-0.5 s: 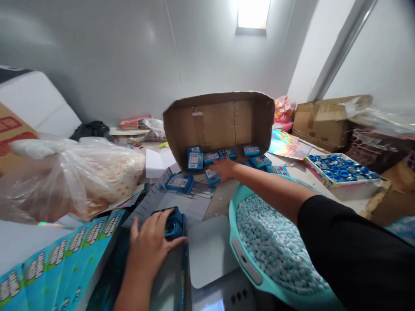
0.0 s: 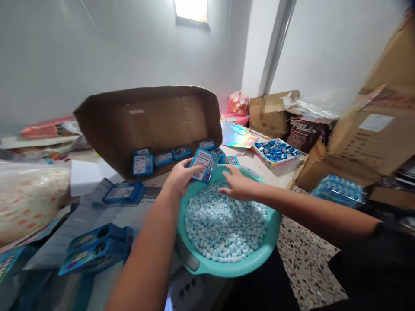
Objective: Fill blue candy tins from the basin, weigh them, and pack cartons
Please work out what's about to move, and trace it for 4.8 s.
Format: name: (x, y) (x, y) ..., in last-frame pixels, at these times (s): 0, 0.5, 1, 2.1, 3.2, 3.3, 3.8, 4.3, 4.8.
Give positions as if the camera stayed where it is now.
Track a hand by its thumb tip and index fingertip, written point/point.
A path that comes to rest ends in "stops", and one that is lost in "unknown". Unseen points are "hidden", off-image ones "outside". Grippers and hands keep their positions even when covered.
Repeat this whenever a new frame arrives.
blue candy tin: (204, 165) (213, 171) (215, 174) (211, 186) (212, 186) (212, 186) (213, 186) (213, 183) (209, 185)
left hand: (210, 164)/(203, 161) (217, 178)/(215, 166) (217, 183)/(216, 171) (214, 197)/(212, 191) (216, 197)/(217, 189) (216, 197)/(218, 189) (216, 197)/(217, 190) (215, 193)/(212, 186) (213, 189)/(210, 185)
right hand: (218, 193)/(218, 169) (197, 234)/(195, 206) (198, 207)/(200, 220) (226, 157)/(222, 159) (219, 150)/(218, 159) (218, 151)/(217, 160) (215, 155)/(212, 165) (212, 165)/(211, 170) (209, 181)/(206, 184)

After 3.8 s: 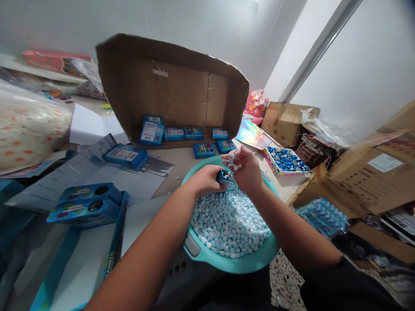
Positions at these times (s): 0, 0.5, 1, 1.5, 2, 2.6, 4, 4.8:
blue candy tin: (224, 177) (224, 174) (220, 175) (221, 174) (217, 172) (222, 173) (221, 168) (224, 166)
left hand: (225, 189)/(227, 182) (224, 184)/(222, 177) (223, 180)/(220, 175) (227, 184)/(229, 171) (227, 182)/(229, 174) (226, 183)/(220, 179) (223, 174)/(222, 168) (226, 176)/(225, 168)
right hand: (242, 146)/(237, 155) (236, 156)/(232, 160) (224, 170)/(220, 174) (223, 172)/(219, 167) (224, 165)/(216, 152) (234, 169)/(230, 170) (220, 207)/(222, 181) (219, 175)/(197, 181)

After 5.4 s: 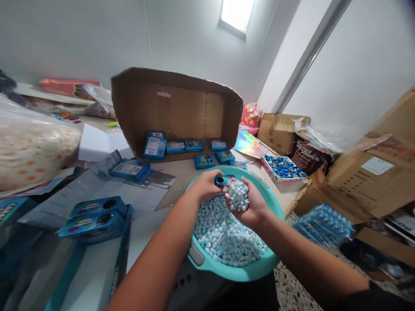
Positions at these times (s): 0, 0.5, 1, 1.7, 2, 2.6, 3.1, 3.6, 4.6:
blue candy tin: (223, 181) (227, 187) (227, 187) (226, 187) (226, 186) (226, 186) (225, 185) (224, 188) (226, 190)
left hand: (227, 190)/(226, 182) (228, 197)/(230, 187) (228, 198)/(230, 190) (228, 196)/(231, 187) (229, 196)/(233, 187) (229, 195)/(233, 184) (228, 196)/(233, 184) (229, 196)/(231, 186) (228, 187)/(235, 176)
right hand: (239, 180)/(235, 179) (250, 156)/(246, 155) (250, 157)/(246, 159) (247, 158)/(242, 162) (246, 157)/(241, 163) (239, 159)/(237, 167) (235, 158)/(233, 169) (241, 158)/(228, 173) (227, 183)/(226, 180)

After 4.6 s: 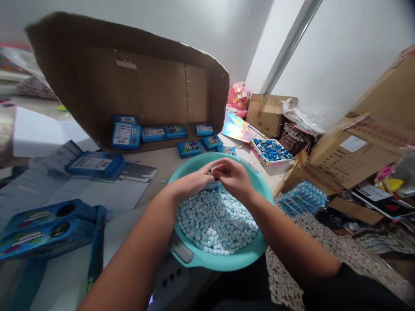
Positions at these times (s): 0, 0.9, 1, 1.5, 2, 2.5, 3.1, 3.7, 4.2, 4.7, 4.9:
blue candy tin: (213, 180) (213, 178) (216, 178) (115, 205) (120, 231) stops
blue candy tin: (190, 149) (190, 149) (190, 149) (190, 149) (190, 149) (196, 151) (213, 148) (210, 156) (217, 159) (204, 162) (217, 180)
left hand: (215, 177)/(222, 164) (217, 183)/(218, 174) (217, 184)/(218, 173) (123, 212)/(112, 186) unknown
right hand: (214, 172)/(213, 169) (219, 171)/(217, 172) (220, 169)/(217, 169) (221, 167)/(217, 166) (198, 152)/(196, 140) (204, 162)/(190, 149) (199, 234)/(190, 202) (206, 186)/(200, 191) (201, 186)/(188, 193) (230, 177)/(227, 181) (243, 167)/(241, 167)

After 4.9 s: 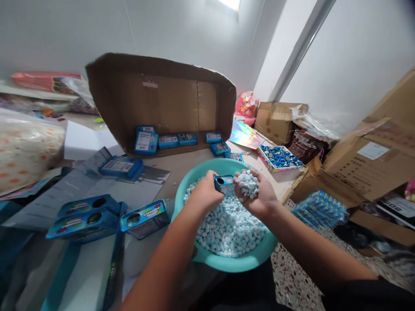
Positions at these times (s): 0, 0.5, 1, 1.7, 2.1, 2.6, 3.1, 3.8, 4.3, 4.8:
blue candy tin: (224, 183) (229, 189) (229, 186) (227, 186) (223, 183) (219, 183) (213, 172) (215, 170) (218, 169) (216, 173)
left hand: (219, 194)/(218, 179) (225, 201)/(229, 187) (225, 198)/(227, 188) (224, 196)/(227, 183) (222, 193)/(221, 182) (219, 191)/(219, 182) (212, 181)/(206, 162) (213, 179)/(209, 158) (216, 178)/(214, 162) (213, 184)/(215, 166)
right hand: (247, 170)/(245, 171) (247, 158)/(244, 161) (246, 161)/(243, 164) (242, 158)/(231, 168) (230, 170)/(227, 168) (221, 181)/(219, 181) (221, 198)/(223, 181) (219, 216)/(219, 187) (204, 199)/(200, 200) (213, 184)/(202, 196)

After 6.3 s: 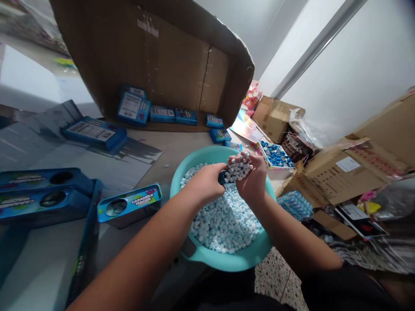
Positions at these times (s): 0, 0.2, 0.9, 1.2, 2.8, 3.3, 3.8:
blue candy tin: (224, 176) (223, 177) (225, 178) (225, 177) (235, 182) (222, 183) (222, 182)
left hand: (220, 186)/(234, 172) (220, 185)/(232, 172) (219, 188)/(231, 173) (225, 187)/(233, 175) (233, 182)/(234, 159) unknown
right hand: (248, 153)/(245, 154) (244, 154)/(242, 157) (245, 176)/(241, 169) (236, 177)/(230, 177) (235, 188)/(222, 180) (230, 193)/(224, 173) (229, 191)/(223, 173)

